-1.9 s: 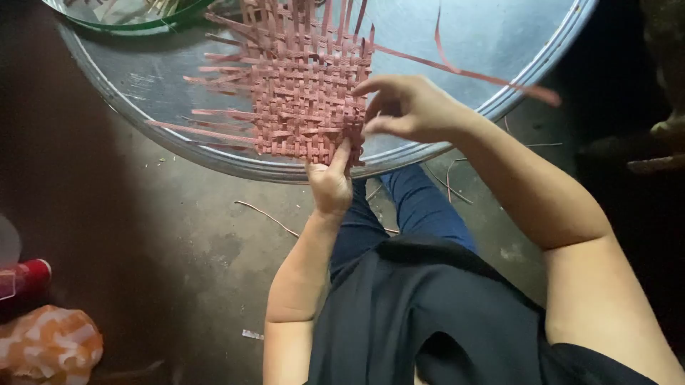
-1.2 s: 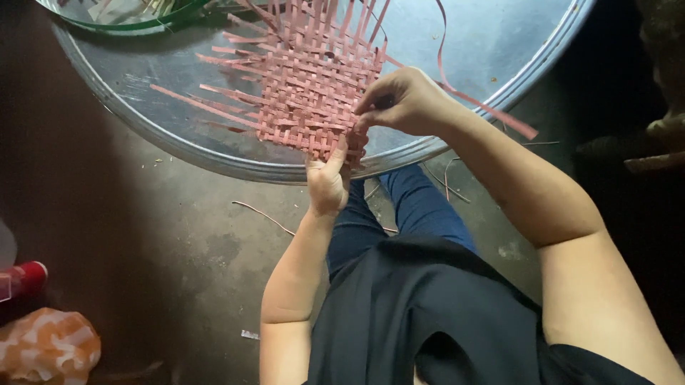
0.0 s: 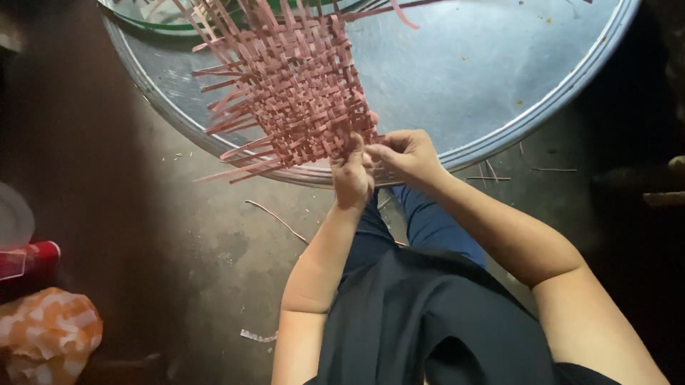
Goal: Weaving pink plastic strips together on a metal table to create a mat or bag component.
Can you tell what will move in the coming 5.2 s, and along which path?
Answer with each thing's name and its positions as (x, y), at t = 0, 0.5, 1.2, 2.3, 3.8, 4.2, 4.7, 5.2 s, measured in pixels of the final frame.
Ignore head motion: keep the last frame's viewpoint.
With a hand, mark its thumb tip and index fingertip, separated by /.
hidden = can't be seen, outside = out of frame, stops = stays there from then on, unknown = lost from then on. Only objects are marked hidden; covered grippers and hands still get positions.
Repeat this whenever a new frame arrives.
pink woven plastic mat: (303, 91) (297, 103) (314, 95) (306, 98) (372, 113) (373, 114) stops
left hand: (354, 134)/(341, 121) (369, 134)/(369, 118) (373, 134)/(380, 121) (366, 133)/(367, 118) (417, 218)/(430, 218) (383, 84)/(387, 65) (383, 70)/(375, 65) (379, 75)/(375, 70)
right hand: (366, 149)/(371, 159) (367, 140)/(371, 150) (388, 101)/(392, 101) (384, 137)/(388, 143) (412, 91)/(411, 86) (409, 85)/(407, 83) (399, 89)/(396, 88) (399, 68)/(394, 84)

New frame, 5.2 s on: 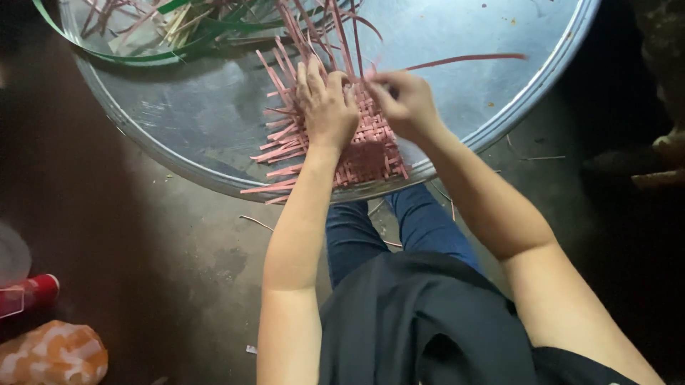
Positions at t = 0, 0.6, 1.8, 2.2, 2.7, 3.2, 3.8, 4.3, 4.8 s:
left hand: (350, 89)/(346, 84) (346, 91)/(341, 62) (337, 87)/(336, 83) (331, 94)/(329, 81) (335, 94)/(328, 83) (332, 92)/(332, 88) (338, 93)/(333, 87) (339, 93)/(332, 90) (335, 92)/(330, 92)
right hand: (366, 82)/(364, 98) (344, 50)/(350, 56) (361, 99)/(356, 83) (365, 98)/(360, 79) (361, 92)/(362, 79) (363, 88)/(362, 84) (365, 93)/(363, 87) (364, 93)/(364, 87) (370, 68)/(360, 63)

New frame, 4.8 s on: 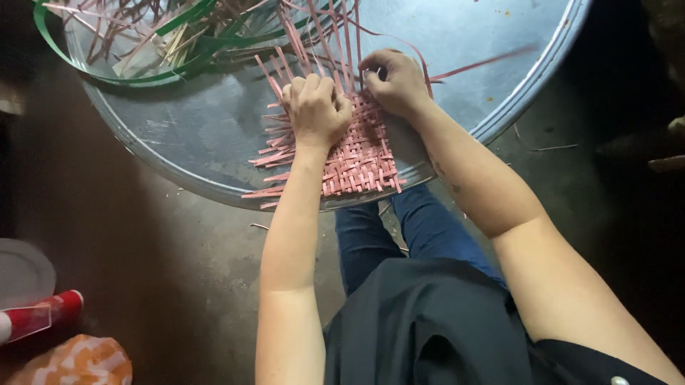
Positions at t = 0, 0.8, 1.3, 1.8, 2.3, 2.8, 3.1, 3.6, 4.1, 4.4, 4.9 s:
left hand: (336, 99)/(330, 100) (334, 96)/(329, 98) (336, 91)/(328, 91) (334, 87)/(339, 76) (341, 87)/(346, 67) (341, 87)/(339, 77) (366, 98)/(351, 91) (340, 87)/(336, 91) (336, 91)/(326, 86) (334, 95)/(321, 87) (331, 93)/(317, 65)
right hand: (369, 73)/(359, 69) (350, 78)/(346, 74) (352, 71)/(350, 86) (362, 74)/(356, 92) (399, 37)/(369, 57) (386, 63)/(371, 75) (386, 73)/(392, 69) (361, 82)/(372, 85) (346, 93)/(351, 84) (346, 92)/(353, 85) (369, 49)/(372, 64)

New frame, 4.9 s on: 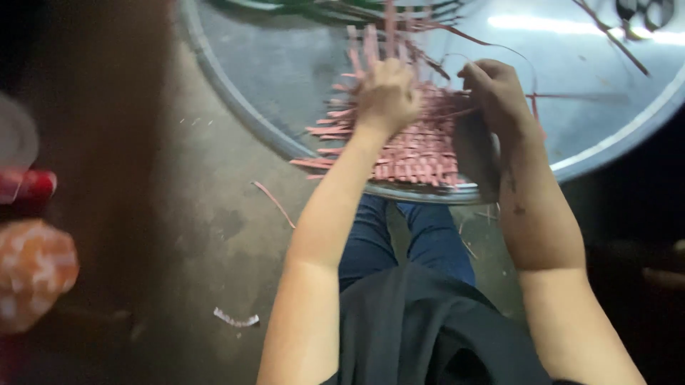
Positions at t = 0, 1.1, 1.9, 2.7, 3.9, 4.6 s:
pink woven plastic mat: (409, 133) (399, 130) (397, 131) (398, 132) (400, 130) (395, 128)
left hand: (411, 90)/(409, 58) (424, 80)/(427, 80) (420, 73)/(404, 99) (405, 84)/(419, 81) (423, 86)/(428, 79) (402, 82)/(416, 68)
right hand: (464, 64)/(459, 80) (473, 49)/(457, 50) (467, 87)/(440, 78) (461, 77)/(440, 88) (491, 134)/(468, 119) (458, 118)/(459, 118)

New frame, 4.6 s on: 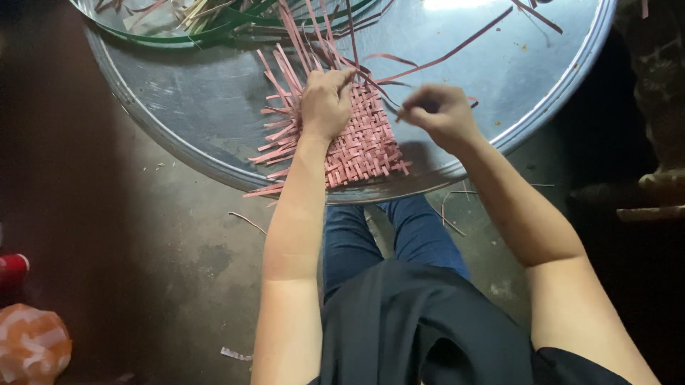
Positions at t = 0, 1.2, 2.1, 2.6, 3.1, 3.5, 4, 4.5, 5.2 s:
pink woven plastic mat: (347, 133) (348, 133) (347, 134) (335, 139) (316, 126) (323, 128) (288, 123) (282, 138) (284, 141)
left hand: (344, 86)/(355, 70) (335, 83)/(342, 62) (328, 75)/(324, 73) (387, 198)/(381, 191) (295, 147)/(305, 129) (376, 160)/(374, 152) (295, 165)/(290, 155) (291, 171)/(265, 169) (291, 164)/(254, 156)
right hand: (402, 111)/(402, 110) (357, 84)/(374, 77) (360, 83)/(362, 85) (360, 83)/(366, 84) (349, 90)/(354, 91) (340, 97)/(344, 93) (377, 46)/(383, 52) (325, 108)/(327, 106) (333, 115)/(336, 115)

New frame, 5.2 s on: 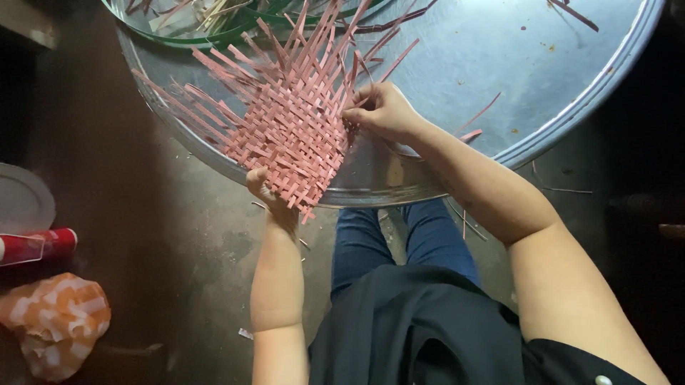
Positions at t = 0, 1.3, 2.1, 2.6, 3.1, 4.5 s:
pink woven plastic mat: (291, 141) (306, 134) (310, 131) (314, 136) stops
left hand: (298, 164)/(261, 155) (297, 148)/(243, 129) (345, 136)/(345, 128) (348, 137)/(340, 128) (341, 139)/(340, 136) (337, 133)/(334, 138)
right hand: (341, 116)/(344, 116) (353, 117)/(355, 114) (358, 117)/(355, 116) (370, 103)/(366, 110) (355, 116)/(368, 114) (343, 109)/(352, 114)

